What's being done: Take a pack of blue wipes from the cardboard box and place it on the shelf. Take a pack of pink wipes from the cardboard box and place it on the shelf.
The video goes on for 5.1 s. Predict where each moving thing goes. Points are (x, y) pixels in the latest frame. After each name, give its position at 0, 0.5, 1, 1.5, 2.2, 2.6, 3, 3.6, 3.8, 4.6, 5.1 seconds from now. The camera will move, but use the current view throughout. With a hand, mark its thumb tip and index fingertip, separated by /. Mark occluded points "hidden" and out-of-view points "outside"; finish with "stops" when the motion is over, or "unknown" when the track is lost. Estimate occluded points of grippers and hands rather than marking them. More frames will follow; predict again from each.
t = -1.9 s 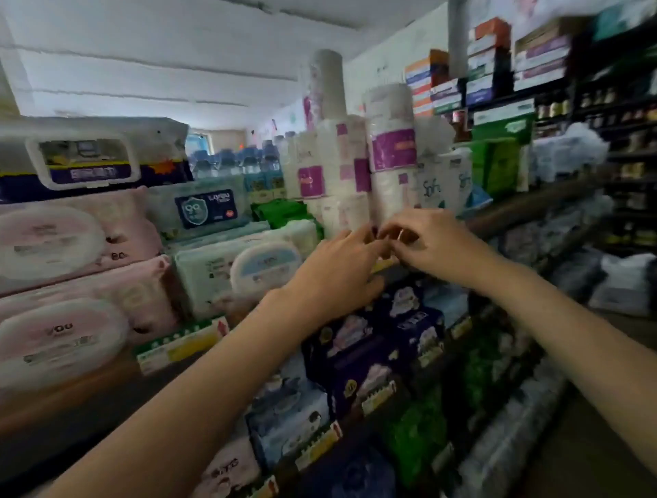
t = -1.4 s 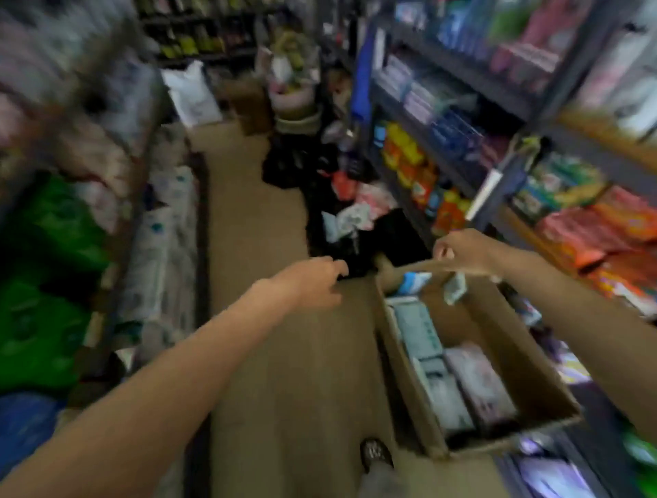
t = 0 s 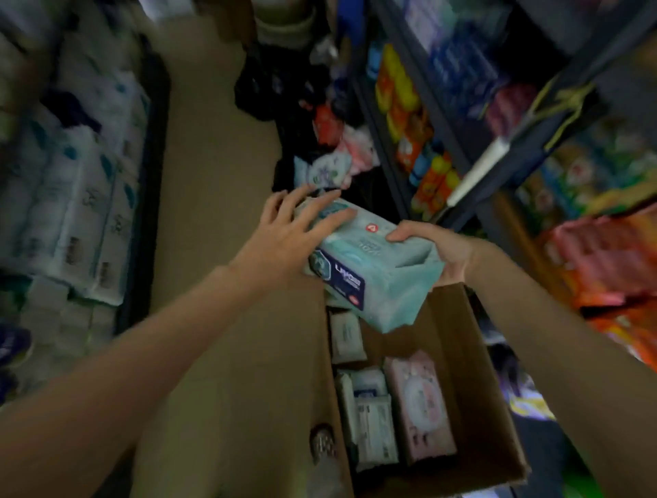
pink Liyou wipes pack: (420, 406) hidden hidden hidden hidden hidden hidden hidden hidden (419, 408) (418, 364)

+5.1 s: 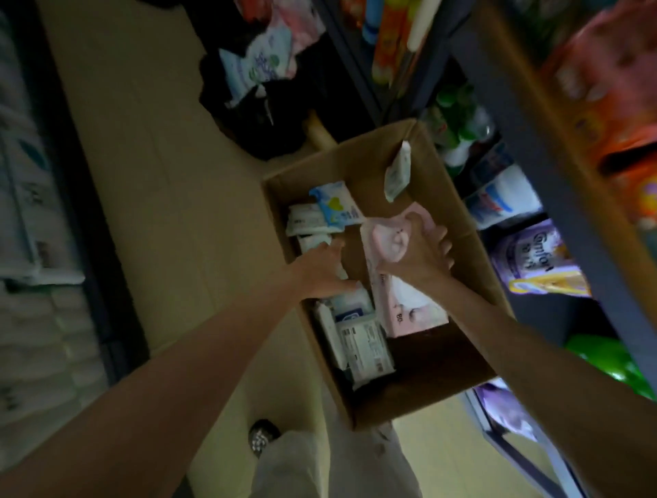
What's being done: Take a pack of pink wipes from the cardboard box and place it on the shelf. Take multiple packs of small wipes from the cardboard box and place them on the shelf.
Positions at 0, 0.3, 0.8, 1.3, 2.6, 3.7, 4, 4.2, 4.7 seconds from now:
pink Liyou wipes pack: (402, 272) (272, 126) hidden hidden hidden hidden hidden hidden hidden
left hand: (360, 284)/(344, 239) (274, 162)/(188, 73) unknown
right hand: (373, 263)/(405, 215) (178, 77)/outside unknown

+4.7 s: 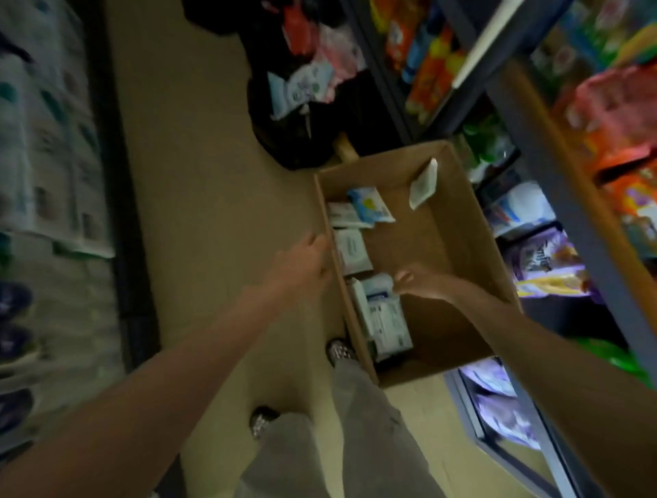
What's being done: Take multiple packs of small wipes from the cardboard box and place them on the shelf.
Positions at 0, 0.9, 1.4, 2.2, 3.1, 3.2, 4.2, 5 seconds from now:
bunch of small white baby wipes packs: (384, 324) (381, 327) (362, 212) (279, 198) hidden hidden hidden hidden
left hand: (323, 269)/(323, 246) (363, 285)/(365, 273) (357, 208)/(357, 213) (278, 189)/(272, 193) unknown
right hand: (396, 291)/(400, 289) (367, 326)/(375, 317) (376, 193)/(363, 201) (338, 185)/(338, 183) unknown

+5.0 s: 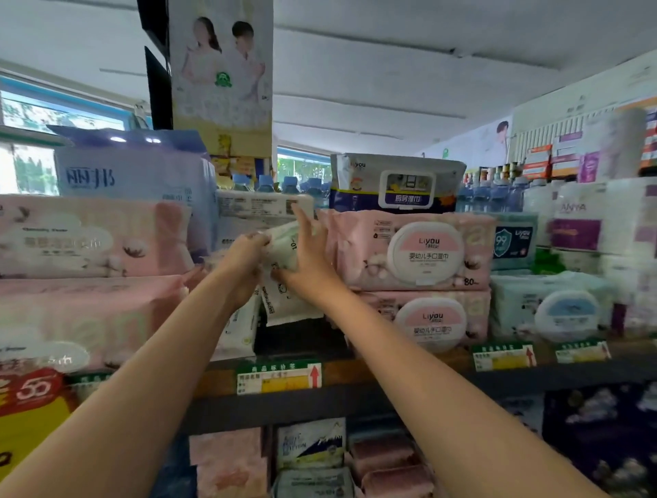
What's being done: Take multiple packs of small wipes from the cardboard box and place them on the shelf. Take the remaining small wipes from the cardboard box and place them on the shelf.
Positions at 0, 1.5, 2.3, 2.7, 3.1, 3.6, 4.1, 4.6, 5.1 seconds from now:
bunch of small white baby wipes packs: (284, 275) hidden hidden hidden hidden hidden hidden hidden (301, 308)
pair of small white baby wipes packs: hidden hidden hidden hidden hidden hidden hidden outside (563, 319)
small blue wipes pack with green heart: hidden hidden hidden hidden hidden hidden hidden outside (645, 328)

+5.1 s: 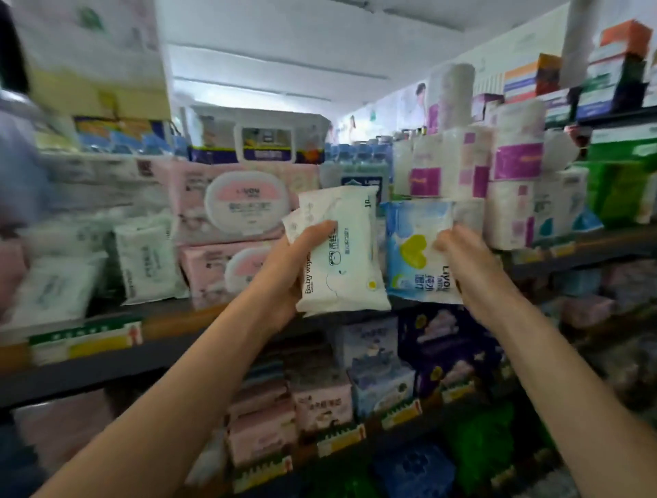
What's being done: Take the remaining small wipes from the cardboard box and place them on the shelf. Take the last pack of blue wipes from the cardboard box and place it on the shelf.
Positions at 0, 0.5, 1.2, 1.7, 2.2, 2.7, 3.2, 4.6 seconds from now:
pair of small white baby wipes packs: (339, 249) (202, 255) outside (81, 245) (114, 276) (129, 272) stops
small blue wipes pack with green heart: (421, 252) (289, 243) hidden hidden hidden hidden hidden hidden
left hand: (339, 231)/(343, 228) (203, 224)/(210, 217) outside (74, 248)/(66, 206) (63, 291)/(89, 228) (283, 226)/(289, 204) outside unknown
right hand: (430, 238)/(419, 231) (243, 206)/(240, 194) (34, 68)/(30, 70) (71, 265)/(66, 196) (122, 270)/(88, 219) (289, 235)/(296, 210) unknown

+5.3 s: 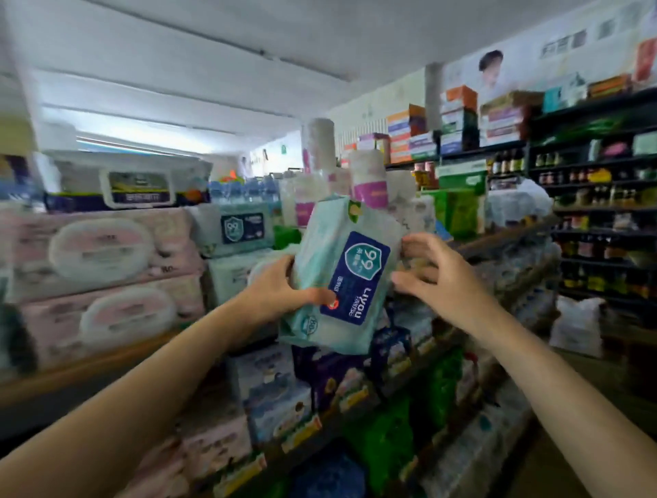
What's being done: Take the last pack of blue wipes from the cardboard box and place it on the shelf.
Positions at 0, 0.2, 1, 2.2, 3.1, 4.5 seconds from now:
teal Liyou wipes pack: (342, 277) (316, 226) (254, 225) (251, 228) stops
left hand: (342, 303)/(322, 270) (333, 259)/(294, 236) (217, 233)/(199, 218) (249, 234)/(221, 203) (250, 266)/(235, 246) (220, 265)/(222, 212)
right hand: (383, 277)/(392, 240) (297, 235)/(352, 178) (251, 255)/(221, 203) (268, 205)/(264, 196) (278, 258)/(280, 212) (261, 252)/(271, 205)

